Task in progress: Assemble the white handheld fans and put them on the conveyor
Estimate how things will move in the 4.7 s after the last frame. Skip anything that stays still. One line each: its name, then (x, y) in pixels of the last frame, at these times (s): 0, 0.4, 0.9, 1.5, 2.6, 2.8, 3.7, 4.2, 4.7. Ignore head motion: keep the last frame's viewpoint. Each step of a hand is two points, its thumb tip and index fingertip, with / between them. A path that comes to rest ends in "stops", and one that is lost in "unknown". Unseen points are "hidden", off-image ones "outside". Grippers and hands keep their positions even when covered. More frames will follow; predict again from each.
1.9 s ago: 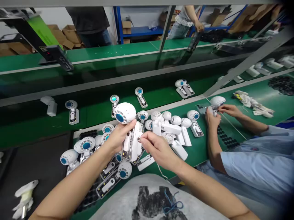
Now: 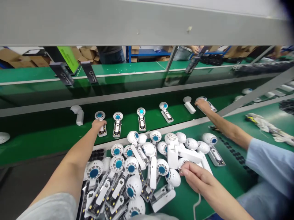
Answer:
white handheld fan with blue hub: (101, 123) (124, 141) (159, 178) (148, 170) (136, 124) stops
white handheld fan with blue hub: (78, 114) (78, 114) (78, 114) (78, 114) (101, 110) (99, 107) (162, 195) (165, 203) (148, 190)
white charging cable: (181, 170) (172, 181) (179, 205) (164, 193) (175, 160) (176, 165) (174, 209) (170, 205) (157, 201)
left hand: (107, 118)/(105, 119) (133, 134)/(132, 135) (181, 181)/(175, 167) (160, 165)/(155, 153) (109, 110)/(106, 110) (107, 107)/(105, 107) (172, 178)/(163, 169) (181, 191)/(177, 179) (154, 176)/(153, 167)
right hand: (182, 167)/(186, 180) (176, 181)/(177, 191) (181, 206)/outside (169, 192)/(175, 203) (176, 157)/(177, 169) (177, 161)/(178, 173) (179, 211)/outside (173, 207)/outside (165, 201)/(171, 213)

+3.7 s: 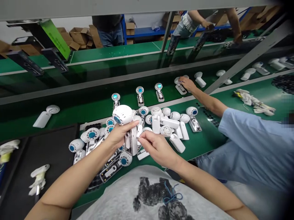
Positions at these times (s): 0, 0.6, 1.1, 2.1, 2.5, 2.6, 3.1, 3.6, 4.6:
white handheld fan with blue hub: (128, 128) (132, 135) (126, 135) (105, 104) stops
white handheld fan with blue hub: (46, 116) (46, 116) (46, 116) (71, 111) (68, 104) (71, 101) (122, 132) (129, 128) (122, 144)
white charging cable: (138, 139) (139, 141) (132, 141) (143, 132) (147, 130) (146, 130) (135, 138) (129, 153) (134, 145)
left hand: (139, 122)/(135, 120) (144, 129)/(146, 127) (130, 127)/(131, 123) (74, 102)/(69, 105) (70, 102)/(70, 101) (72, 98)/(76, 98) (133, 122)/(133, 121) (130, 124)/(132, 119) (128, 134)/(136, 137)

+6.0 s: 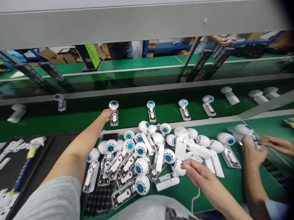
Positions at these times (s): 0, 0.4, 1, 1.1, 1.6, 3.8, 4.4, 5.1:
white handheld fan with blue hub: (114, 113) (126, 114) stops
white handheld fan with blue hub: (145, 131) (145, 131) (146, 130) (145, 128) (160, 163) (125, 112) stops
white handheld fan with blue hub: (60, 101) (60, 101) (60, 101) (60, 101) (60, 101) (91, 98) (137, 135) (158, 163)
white charging cable: (182, 163) (188, 159) (203, 177) (204, 177) (177, 185) (168, 150) (168, 164) (167, 171)
left hand: (119, 110)/(116, 111) (128, 107)/(125, 114) (150, 129)/(146, 130) (149, 128)/(147, 127) (173, 158)/(172, 156) (96, 100)/(99, 101) (141, 135)/(147, 123) (163, 149)/(163, 146)
right hand: (184, 162)/(187, 173) (189, 157)/(190, 166) (207, 176)/(205, 184) (207, 177)/(205, 186) (182, 185)/(184, 197) (168, 145)/(170, 157) (169, 163)/(169, 172) (171, 173)/(171, 181)

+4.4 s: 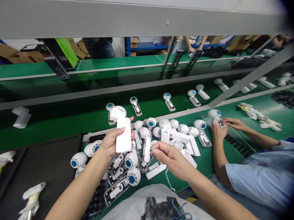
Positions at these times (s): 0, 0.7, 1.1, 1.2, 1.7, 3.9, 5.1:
white handheld fan with blue hub: (122, 128) (141, 149) (139, 153) (139, 153) (138, 152) (126, 109) (126, 109)
white handheld fan with blue hub: (22, 117) (22, 117) (22, 117) (22, 117) (22, 117) hidden (147, 162)
white charging cable: (152, 150) (151, 155) (147, 161) (147, 160) (144, 159) (151, 142) (154, 168)
left hand: (125, 128)/(132, 117) (146, 137)/(146, 135) (147, 143)/(146, 140) (147, 143)/(146, 138) (147, 146)/(145, 136) unknown
right hand: (153, 149)/(153, 157) (154, 156)/(155, 163) (149, 161)/(152, 169) (149, 160)/(152, 168) (145, 160)/(150, 167) (150, 139)/(153, 148) (156, 168)/(159, 177)

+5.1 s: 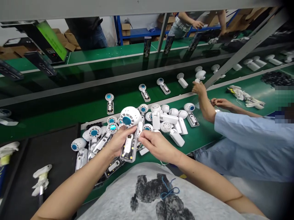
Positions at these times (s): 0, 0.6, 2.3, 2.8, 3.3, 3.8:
white handheld fan with blue hub: (130, 132) (127, 135) (82, 107) (92, 106) stops
white handheld fan with blue hub: (5, 117) (5, 117) (5, 117) (27, 103) (48, 88) (107, 122)
white charging cable: (139, 138) (135, 145) hidden (132, 127) (130, 124) (127, 135)
left hand: (137, 127)/(138, 124) (126, 121)/(136, 124) (85, 102)/(85, 105) unknown
right hand: (140, 138)/(143, 145) (136, 143)/(140, 150) unknown

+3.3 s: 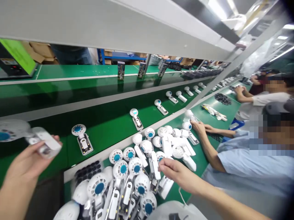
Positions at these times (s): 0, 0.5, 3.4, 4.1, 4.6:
white handheld fan with blue hub: (31, 137) (192, 202) (79, 139) stops
white handheld fan with blue hub: outside outside (11, 138) outside outside
white charging cable: (159, 166) (179, 194) hidden (203, 199) (226, 217)
left hand: (53, 140)/(55, 135) (160, 164)/(156, 160) (26, 138)/(24, 134) (193, 182)/(181, 168) (218, 188)/(201, 182)
right hand: (160, 165)/(162, 174) (183, 193)/(186, 204) unknown

